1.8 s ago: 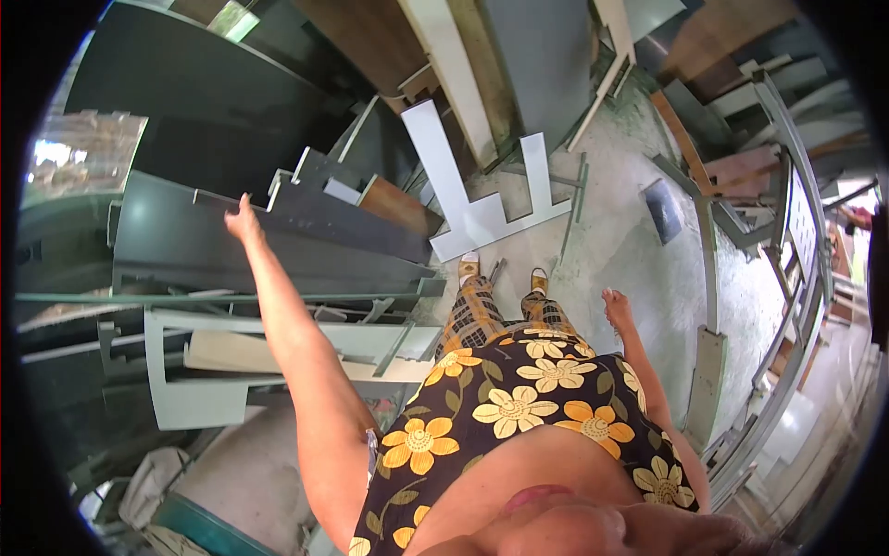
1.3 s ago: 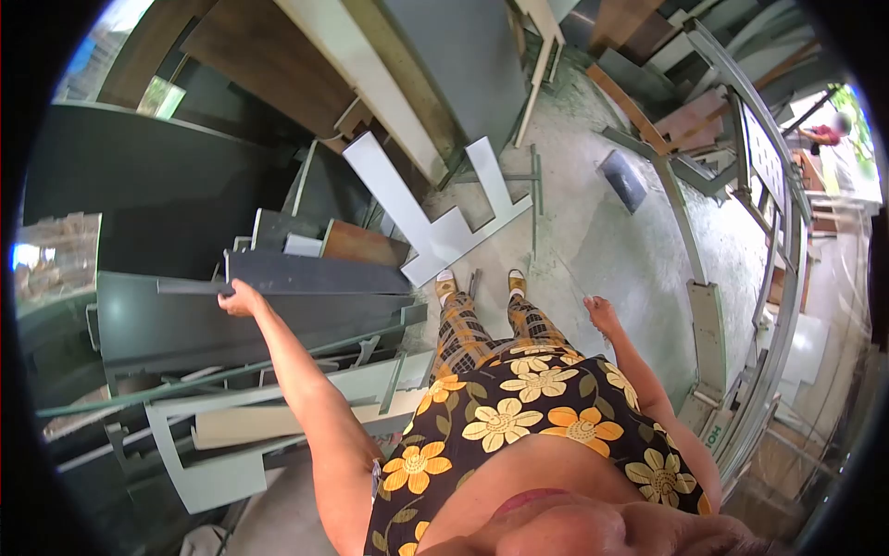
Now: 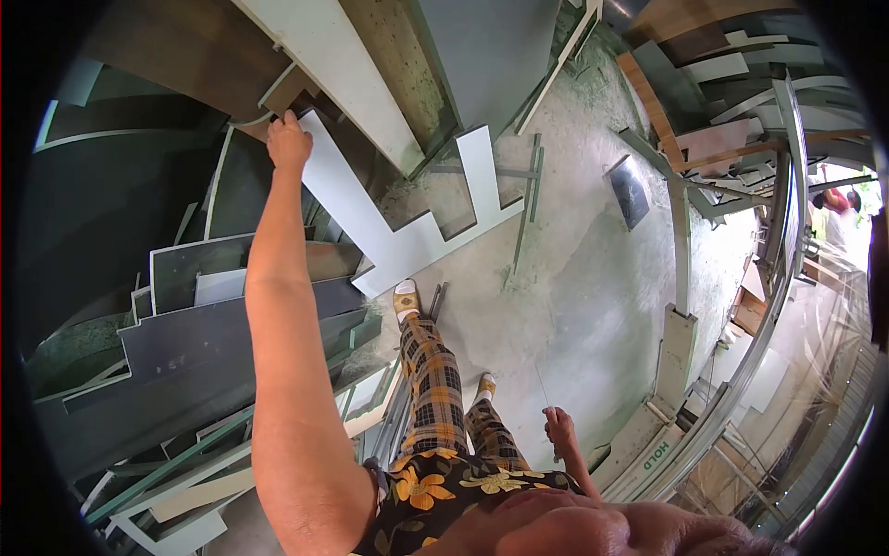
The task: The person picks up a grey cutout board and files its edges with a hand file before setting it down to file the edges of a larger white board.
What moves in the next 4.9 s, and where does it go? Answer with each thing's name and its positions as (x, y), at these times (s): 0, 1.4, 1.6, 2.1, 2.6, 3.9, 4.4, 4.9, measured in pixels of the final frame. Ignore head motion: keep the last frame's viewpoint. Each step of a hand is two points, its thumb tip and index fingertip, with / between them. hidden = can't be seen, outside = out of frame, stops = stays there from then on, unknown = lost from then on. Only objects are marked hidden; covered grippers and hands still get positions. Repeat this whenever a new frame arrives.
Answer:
light grey cutout board: (410, 246) (489, 272) (535, 272) (648, 358) (581, 339) (581, 262) (540, 286) (534, 300)
metal hand file: (545, 396) (565, 368) (590, 348) (690, 301) (658, 318) (682, 294) (635, 306) (622, 316)
left hand: (303, 135)/(289, 112) (472, 360)/(456, 348) (555, 372)/(547, 359) (695, 494)/(705, 489) outside (436, 400)/(420, 389) (527, 391)/(522, 364) (574, 381)/(588, 351)
right hand: (549, 410)/(544, 415) (565, 384)/(562, 391) (591, 358)/(586, 363) (681, 311)/(671, 310) (655, 318)/(645, 335) (666, 304)/(656, 310) (613, 328)/(611, 326) (597, 337)/(599, 340)

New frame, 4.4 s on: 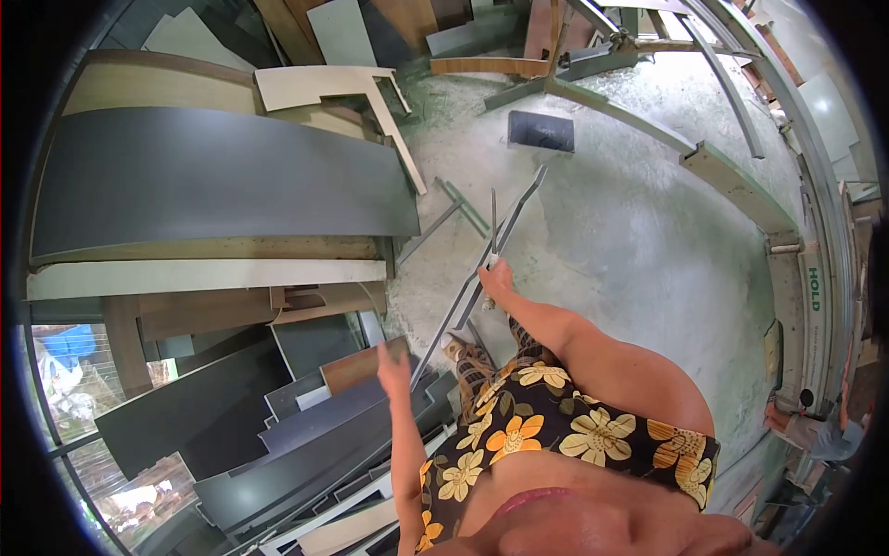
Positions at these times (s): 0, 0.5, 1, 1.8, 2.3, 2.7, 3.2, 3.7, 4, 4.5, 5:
light grey cutout board: (478, 275) (478, 283) (465, 271) (466, 272) (468, 313) (421, 359) (330, 367) (286, 377) (291, 427) (295, 477) (247, 435)
metal hand file: (495, 236) (500, 250) (468, 274) (484, 199) (469, 236) (414, 271) (289, 294) (244, 314) (239, 378) (232, 441) (199, 397)
left hand: (404, 354)/(380, 341) (472, 327)/(458, 302) (444, 320)/(438, 319) (430, 417)/(409, 406) (450, 467)/(431, 460) (444, 480)/(433, 477) (409, 473)/(403, 473) (393, 473)/(390, 476) (410, 504)/(409, 507) (412, 540)/(414, 543) (353, 512)/(356, 517)
right hand: (482, 269)/(496, 265) (483, 283)/(498, 281) (454, 289)/(461, 289) (492, 226)/(480, 236) (484, 263)/(479, 273) (432, 318)/(434, 308) (320, 344)/(324, 309) (261, 349)/(260, 322) (262, 411)/(262, 382) (271, 466)/(273, 441) (220, 420)/(232, 404)

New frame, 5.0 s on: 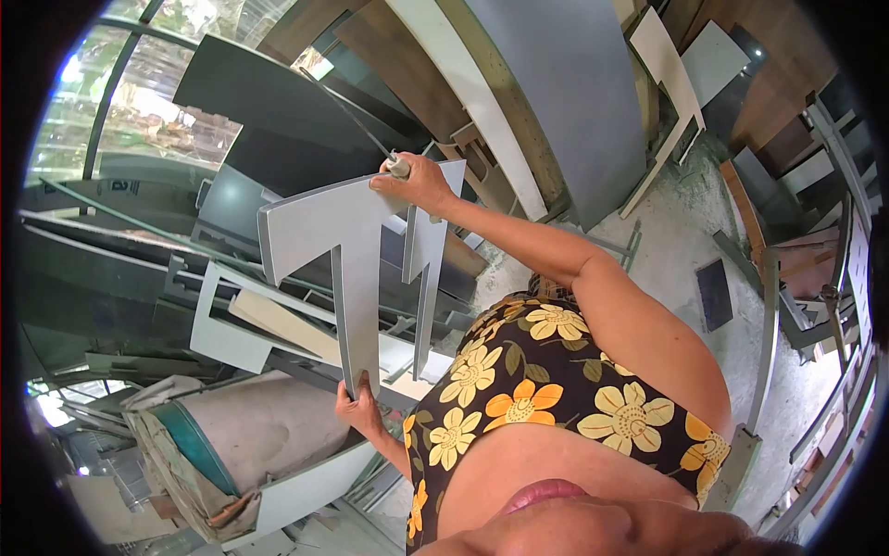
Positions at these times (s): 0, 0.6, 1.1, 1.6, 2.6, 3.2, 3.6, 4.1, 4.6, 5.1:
light grey cutout board: (364, 220) (382, 115) (380, 95) (392, 92) (365, 136) (376, 140) (379, 161) (376, 181) stops
metal hand file: (371, 138) (414, 60) (419, 48) (425, 66) (373, 103) (425, 123) (412, 127) (462, 141) (471, 144) (461, 134)
left hand: (362, 373)/(356, 377) (318, 261)/(308, 265) (304, 215)/(294, 217) (326, 212)/(317, 215) (332, 256)/(329, 260) (345, 262)/(340, 263) (348, 273)/(344, 274) (345, 276)/(340, 277) stops
right hand: (371, 186)/(390, 181) (408, 71)/(407, 99) (410, 61)/(417, 82) (413, 62)/(420, 83) (407, 121)/(407, 129) (448, 139)/(460, 142) (445, 142)/(440, 137) (478, 152)/(479, 152) (485, 153)/(488, 158) (478, 144)/(477, 145)

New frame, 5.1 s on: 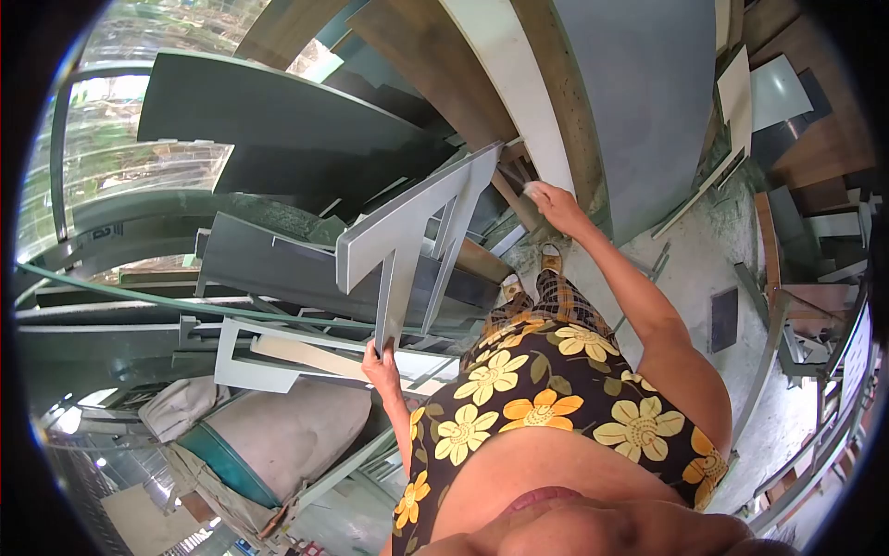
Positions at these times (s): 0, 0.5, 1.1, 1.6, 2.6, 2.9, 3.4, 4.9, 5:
light grey cutout board: (408, 225) (411, 216) (410, 229) (405, 239) (410, 224) (410, 215) (406, 218) (413, 203) (413, 203)
metal hand file: (511, 174) (472, 167) (455, 176) (505, 157) (375, 220) (455, 173) (448, 173) (417, 192) (463, 181)
right hand: (533, 193)/(529, 187) (508, 181)/(507, 177) (506, 179)/(499, 176) (526, 169)/(530, 172) (460, 233)/(445, 221) (495, 187)/(490, 182) (495, 186)/(490, 188) (493, 200)/(480, 193) (503, 193)/(494, 186)

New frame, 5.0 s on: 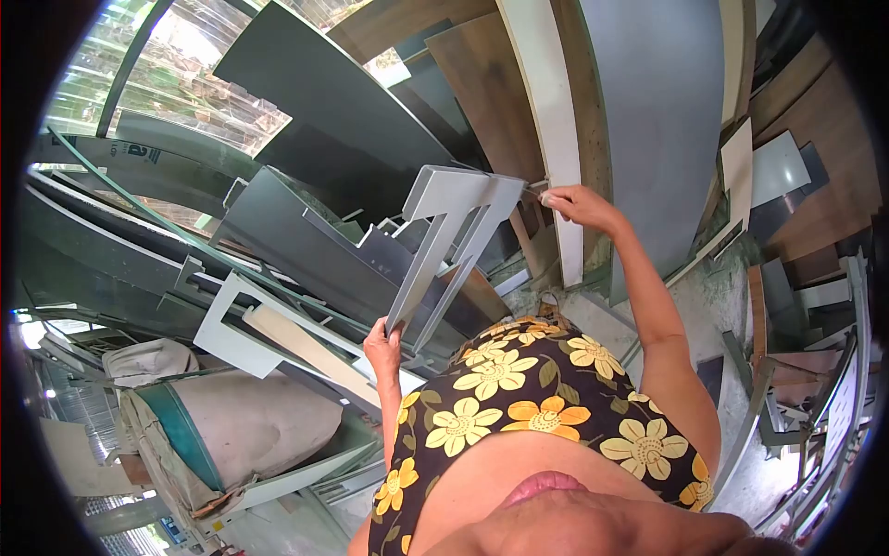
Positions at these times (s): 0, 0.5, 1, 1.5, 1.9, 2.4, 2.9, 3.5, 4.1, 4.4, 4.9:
light grey cutout board: (457, 206) (469, 168) (474, 142) (490, 127) (483, 124) (489, 121) (488, 123) (493, 135) (480, 136) (466, 138) (470, 129)
metal hand file: (514, 186) (525, 194) (468, 162) (457, 180) (500, 149) (533, 95) (519, 99) (391, 172) (391, 151) (385, 227) (505, 95)
left hand: (399, 324)/(392, 317) (407, 302)/(397, 295) (407, 261)/(394, 254) (418, 237)/(403, 235) (416, 235)/(400, 233) (416, 237)/(400, 234) (417, 234)/(402, 233) (429, 225)/(414, 220) (403, 263)/(390, 248) (404, 252)/(396, 243) (410, 247)/(401, 237)
right hand: (546, 200)/(537, 197) (555, 215)/(542, 200) (520, 192)/(521, 180) (509, 209)/(509, 194) (548, 170)/(545, 160) (571, 109)/(561, 115) (566, 113)/(561, 121) (435, 196)/(441, 167) (431, 176)/(447, 156) (455, 243)/(444, 216) (547, 128)/(548, 120)

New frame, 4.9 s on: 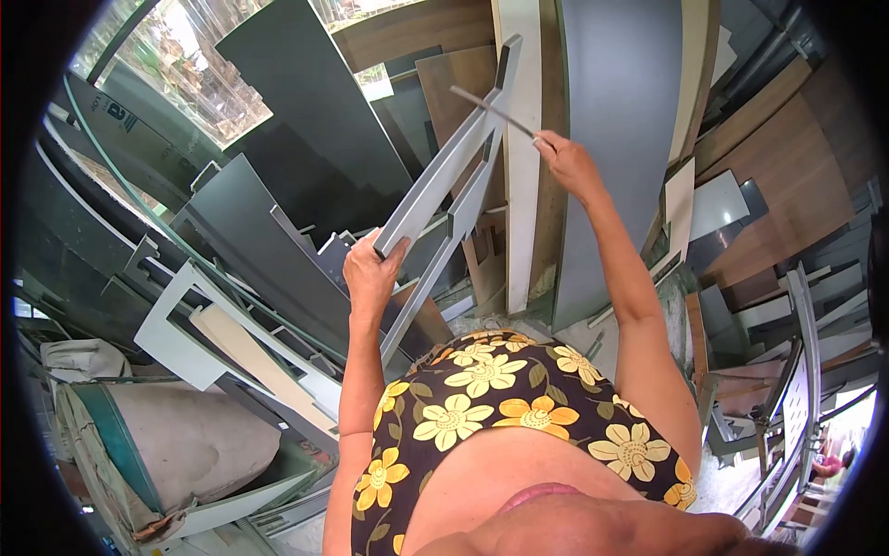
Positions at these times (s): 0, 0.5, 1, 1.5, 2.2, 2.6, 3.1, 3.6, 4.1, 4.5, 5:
light grey cutout board: (476, 136) (486, 130) (491, 127) (505, 126) (503, 127) (500, 126) (496, 137) (500, 136) (509, 142) (516, 164) (524, 281)
metal hand file: (503, 115) (477, 135) (517, 104) (542, 65) (571, 67) (561, 75) (580, 129) (622, 253) (626, 297) (626, 298) (639, 317)
left hand: (404, 239)/(393, 230) (404, 241)/(393, 228) (402, 246)/(393, 231) (405, 249)/(396, 234) (402, 252)/(393, 237) (398, 253)/(390, 240) (399, 252)/(389, 243) (397, 239)/(390, 235) (401, 231)/(400, 230) (390, 240)/(387, 233) (449, 293)/(447, 281)
right hand: (536, 147)/(535, 142) (530, 144)/(526, 141) (553, 127)/(552, 123) (584, 86)/(582, 82) (601, 97)/(600, 91) (593, 107)/(592, 98) (594, 176)/(598, 166) (615, 276)/(624, 270) (619, 336)/(627, 333) stops

